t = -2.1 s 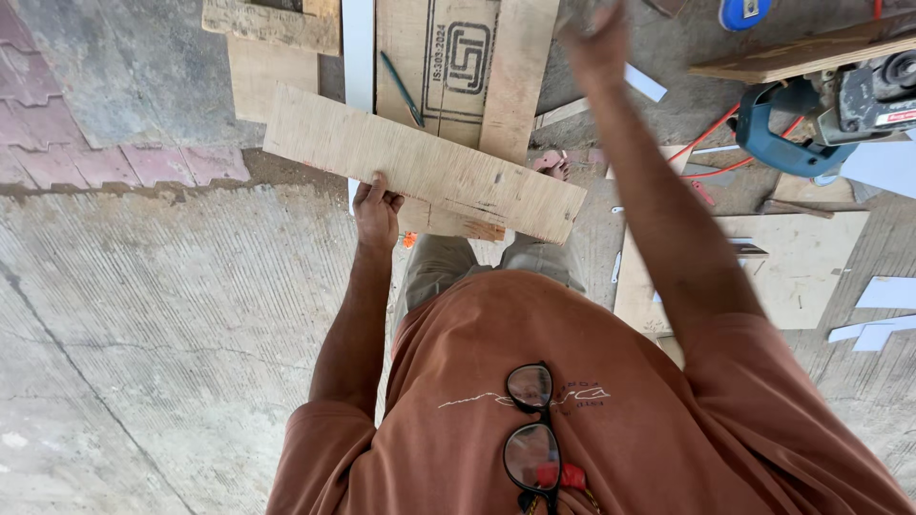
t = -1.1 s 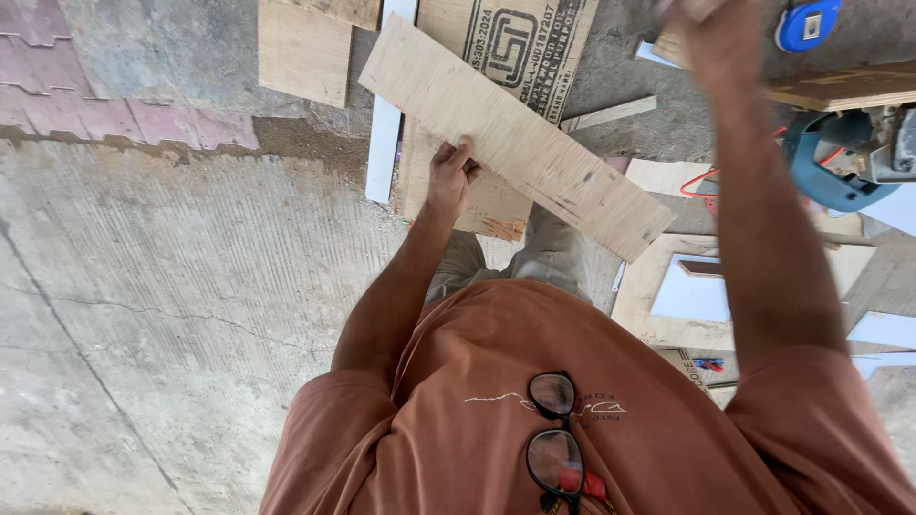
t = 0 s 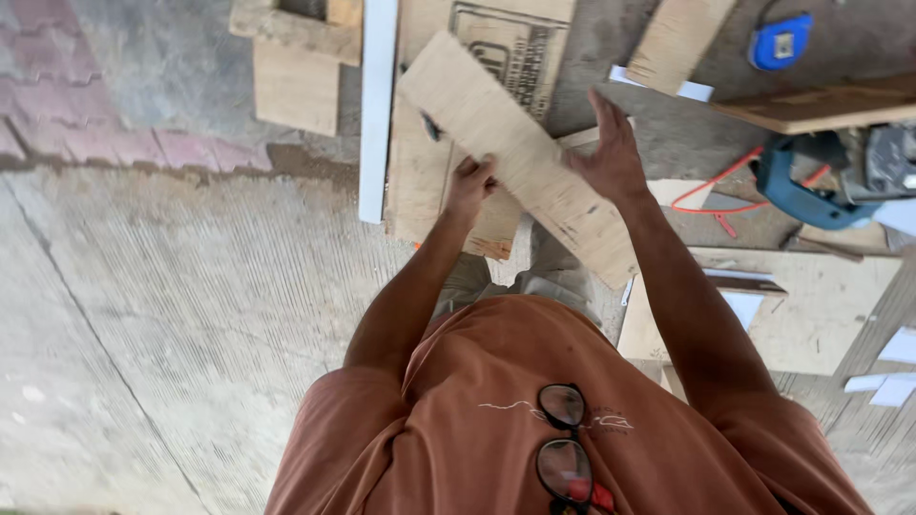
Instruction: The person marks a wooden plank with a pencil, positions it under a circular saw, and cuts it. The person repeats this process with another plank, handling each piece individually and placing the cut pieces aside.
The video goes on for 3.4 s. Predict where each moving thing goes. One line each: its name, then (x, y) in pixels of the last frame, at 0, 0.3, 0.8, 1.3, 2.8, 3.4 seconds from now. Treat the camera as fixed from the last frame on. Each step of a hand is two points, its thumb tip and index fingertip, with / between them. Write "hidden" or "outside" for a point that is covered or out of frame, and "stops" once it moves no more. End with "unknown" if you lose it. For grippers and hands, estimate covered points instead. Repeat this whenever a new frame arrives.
long pale plywood plank: (518, 157) (519, 124) (534, 122) (553, 160) (546, 162) (511, 192)
green pencil: (431, 126) (431, 126) (430, 83) (359, 178) (440, 129) (448, 124)
left hand: (495, 150)/(495, 155) (511, 115)/(516, 123) (446, 106)/(427, 90) (371, 187)/(369, 180) (440, 146)/(434, 149) (447, 148)/(439, 120)
right hand: (564, 151)/(604, 83) (548, 208)/(579, 128) (562, 194)/(581, 122) (567, 217)/(567, 152) outside (573, 280)/(624, 218)

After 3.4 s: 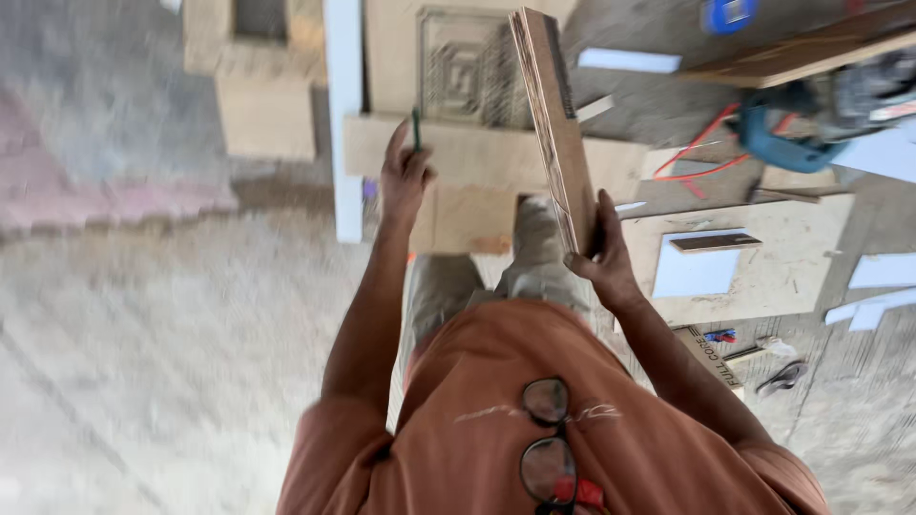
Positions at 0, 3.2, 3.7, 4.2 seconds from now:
dark brown plywood board: (555, 129) (566, 135) (517, 152) (468, 169)
right hand: (568, 258)/(603, 190) (568, 154)/(582, 102) unknown

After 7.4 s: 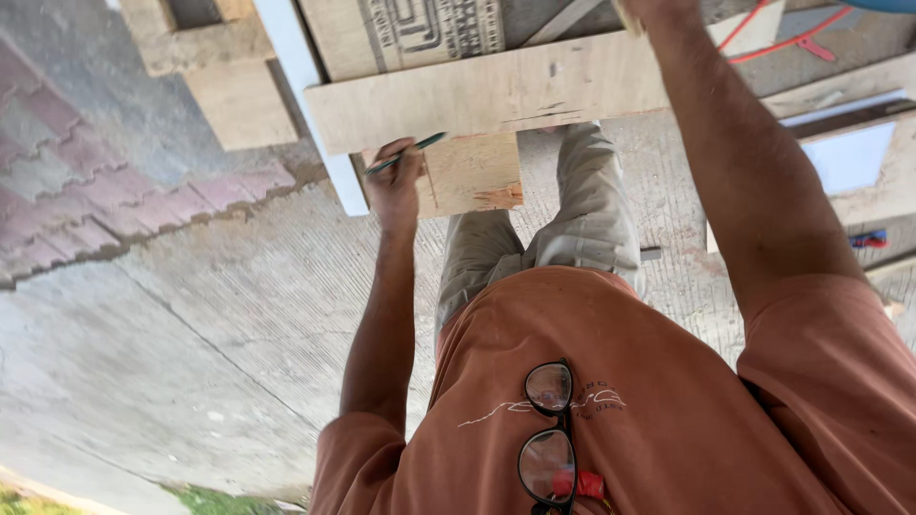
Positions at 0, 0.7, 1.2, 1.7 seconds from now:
long pale plywood plank: (501, 89) (501, 89) (473, 88) (479, 92)
green pencil: (406, 152) outside outside hidden
left hand: (416, 153)/(415, 144) outside (339, 58)/(334, 46) (236, 48)/outside

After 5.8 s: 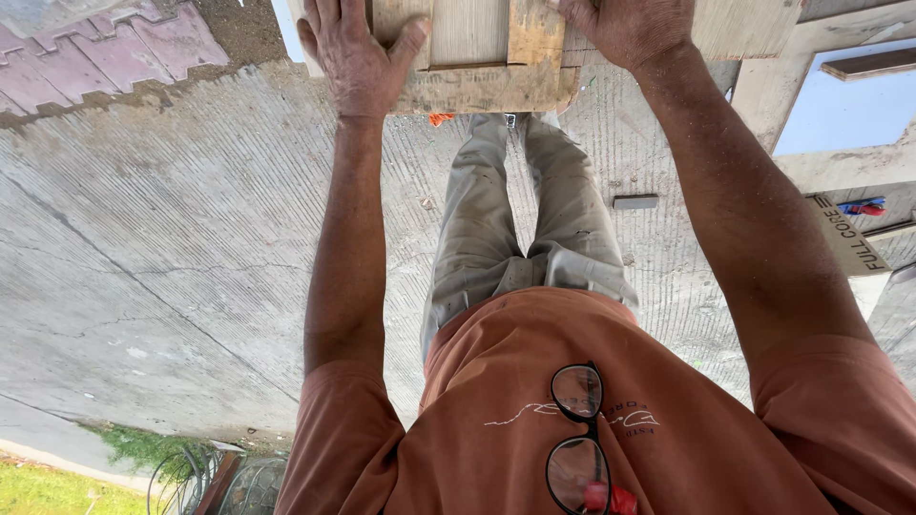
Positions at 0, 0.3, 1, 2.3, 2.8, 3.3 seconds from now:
long pale plywood plank: (472, 29) (478, 33) (512, 69) (565, 67) (556, 67) (561, 49)
wooden saw guide frame: (479, 57) (478, 40) (505, 29) (465, 33) (457, 34) (470, 4)
left hand: (432, 30)/outside (436, 57)/outside (393, 138)/(404, 129) (529, 12)/outside outside outside

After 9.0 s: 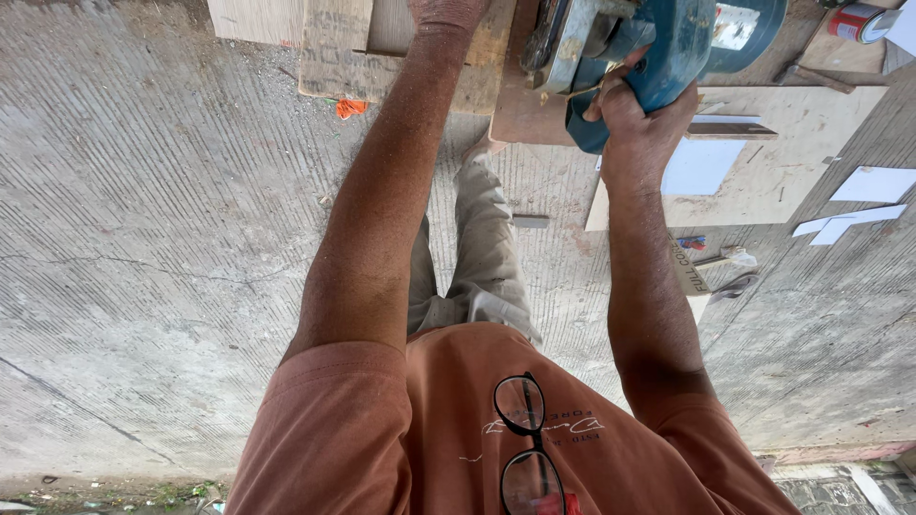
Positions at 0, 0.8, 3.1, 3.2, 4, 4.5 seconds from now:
long pale plywood plank: hidden hidden outside outside (413, 16) (386, 63)
teal circular saw with wooden base: (644, 50) (760, 172) hidden hidden hidden hidden
right hand: (617, 87)/(631, 59) (767, 240)/(798, 191) outside (817, 31)/(808, 25) (471, 31)/(476, 12) (479, 113)/(473, 86)

